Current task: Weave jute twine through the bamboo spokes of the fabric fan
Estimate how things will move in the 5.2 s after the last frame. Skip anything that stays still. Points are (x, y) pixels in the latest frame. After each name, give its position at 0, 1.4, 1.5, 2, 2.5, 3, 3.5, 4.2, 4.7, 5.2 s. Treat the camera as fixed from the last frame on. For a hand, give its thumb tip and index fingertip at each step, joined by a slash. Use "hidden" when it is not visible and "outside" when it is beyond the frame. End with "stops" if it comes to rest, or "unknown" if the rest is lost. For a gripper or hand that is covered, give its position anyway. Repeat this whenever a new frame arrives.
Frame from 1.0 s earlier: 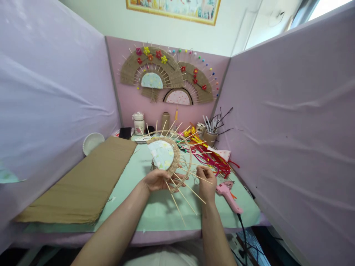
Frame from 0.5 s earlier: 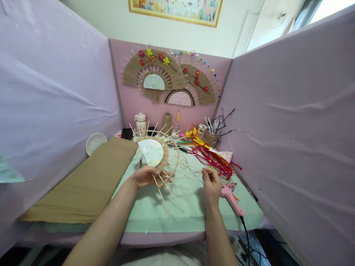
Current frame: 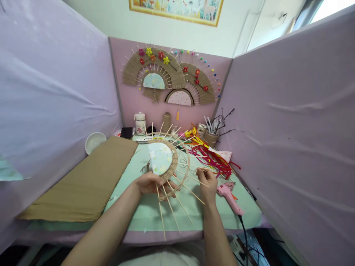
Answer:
fabric fan with bamboo spokes: (170, 162) (157, 169) (157, 171) (153, 168) (156, 167) (156, 163) (156, 168) (145, 180) (146, 185) (148, 187)
jute twine strand: (192, 170) (195, 175) (195, 174) (181, 158) (182, 156) (181, 157) (185, 154) (174, 159) (174, 161) (177, 160)
left hand: (161, 186)/(177, 175) (141, 191)/(160, 178) (138, 192)/(159, 180) (134, 190)/(148, 188) (141, 188)/(157, 179) (144, 169)/(152, 182) (140, 177)/(144, 191) (126, 202)/(134, 213) (127, 207)/(133, 222) (128, 209)/(133, 227)
right hand: (198, 169)/(198, 169) (202, 172)/(201, 174) (201, 169)/(200, 171) (178, 157)/(178, 159) (183, 152)/(184, 156) (184, 155)/(184, 156) (189, 152)/(188, 151) (177, 156)/(182, 160) (172, 161)/(175, 165) (180, 157)/(179, 159)

